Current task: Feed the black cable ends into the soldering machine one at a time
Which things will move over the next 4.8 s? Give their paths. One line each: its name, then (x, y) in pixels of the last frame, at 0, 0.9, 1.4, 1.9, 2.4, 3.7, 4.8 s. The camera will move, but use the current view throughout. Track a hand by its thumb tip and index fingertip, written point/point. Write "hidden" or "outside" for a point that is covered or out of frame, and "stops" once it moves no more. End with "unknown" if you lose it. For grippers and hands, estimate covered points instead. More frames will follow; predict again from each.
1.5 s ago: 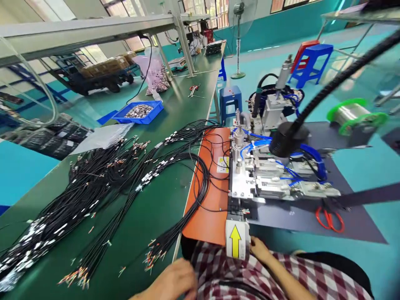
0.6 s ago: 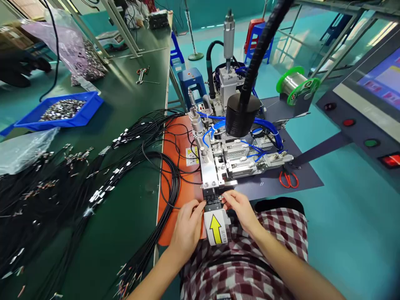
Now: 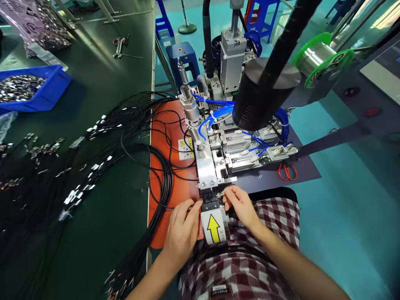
single black cable: (160, 203) (156, 189) hidden hidden hidden hidden hidden
left hand: (195, 215)/(202, 200) (192, 220)/(195, 201) (191, 220)/(193, 200) (189, 225)/(192, 202) stops
right hand: (226, 189)/(225, 196) (221, 190)/(223, 195) (221, 192)/(224, 196) (242, 202)/(247, 204) (247, 206)/(252, 206) (250, 217)/(253, 214) (246, 214)/(249, 214)

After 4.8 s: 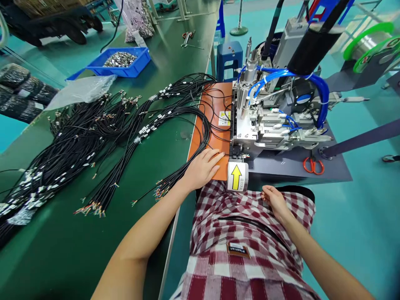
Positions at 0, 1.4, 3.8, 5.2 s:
left hand: (219, 166)/(225, 154) (218, 166)/(225, 154) (222, 165)/(234, 154) (189, 151)/(191, 151)
right hand: (262, 187)/(264, 189) (262, 193)/(264, 196) (344, 171)/(338, 172) (259, 194)/(255, 189)

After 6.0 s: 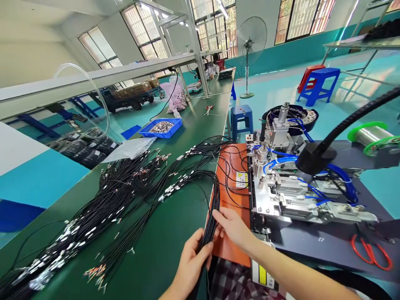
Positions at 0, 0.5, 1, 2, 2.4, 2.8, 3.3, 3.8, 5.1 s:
looped bundle of black cables: (215, 183) (210, 180) (218, 194) stops
single black cable: (216, 192) (224, 193) (229, 196) (212, 206) (214, 220) (214, 218) (223, 218) stops
left hand: (215, 242)/(216, 243) (196, 233)/(198, 235) (197, 199)/(195, 194) (234, 254)/(233, 251) (256, 262)/(258, 257) (269, 264)/(270, 264) (271, 252)/(274, 266) (270, 245)/(273, 260) (272, 248)/(268, 251)
right hand: (210, 209)/(211, 221) (222, 208)/(222, 217) (228, 236)/(229, 224) (275, 283)/(260, 270) (280, 271)/(271, 257) (278, 263)/(278, 271) (283, 252)/(279, 254) (274, 248)/(273, 250) (277, 249)/(275, 252)

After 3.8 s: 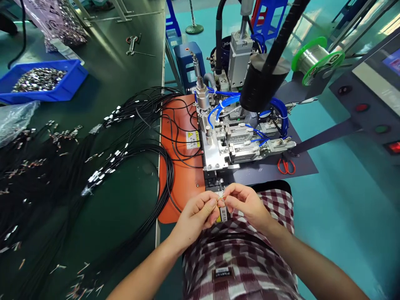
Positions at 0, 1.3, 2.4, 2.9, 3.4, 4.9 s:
left hand: (219, 198)/(223, 208) (221, 199)/(219, 201) (222, 201)/(218, 204) (221, 200)/(218, 205) (221, 202)/(219, 206) (229, 218)/(226, 221)
right hand: (223, 198)/(224, 198) (227, 196)/(226, 198) (221, 200)/(225, 204) (221, 200)/(225, 204) (223, 202)/(226, 206) (230, 213)/(233, 214)

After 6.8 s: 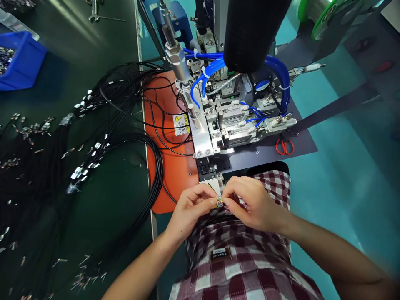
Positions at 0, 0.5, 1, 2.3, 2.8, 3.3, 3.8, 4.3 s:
left hand: (219, 198)/(216, 200) (220, 197)/(221, 195) (221, 199)/(219, 197) (218, 192)/(216, 194) (218, 193)/(216, 195) (215, 190)/(213, 196) stops
right hand: (227, 198)/(227, 203) (228, 195)/(229, 199) (229, 196)/(229, 200) (225, 190)/(224, 192) (222, 193)/(225, 200) (220, 188)/(219, 192) (220, 189)/(222, 195) (217, 187)/(220, 193)

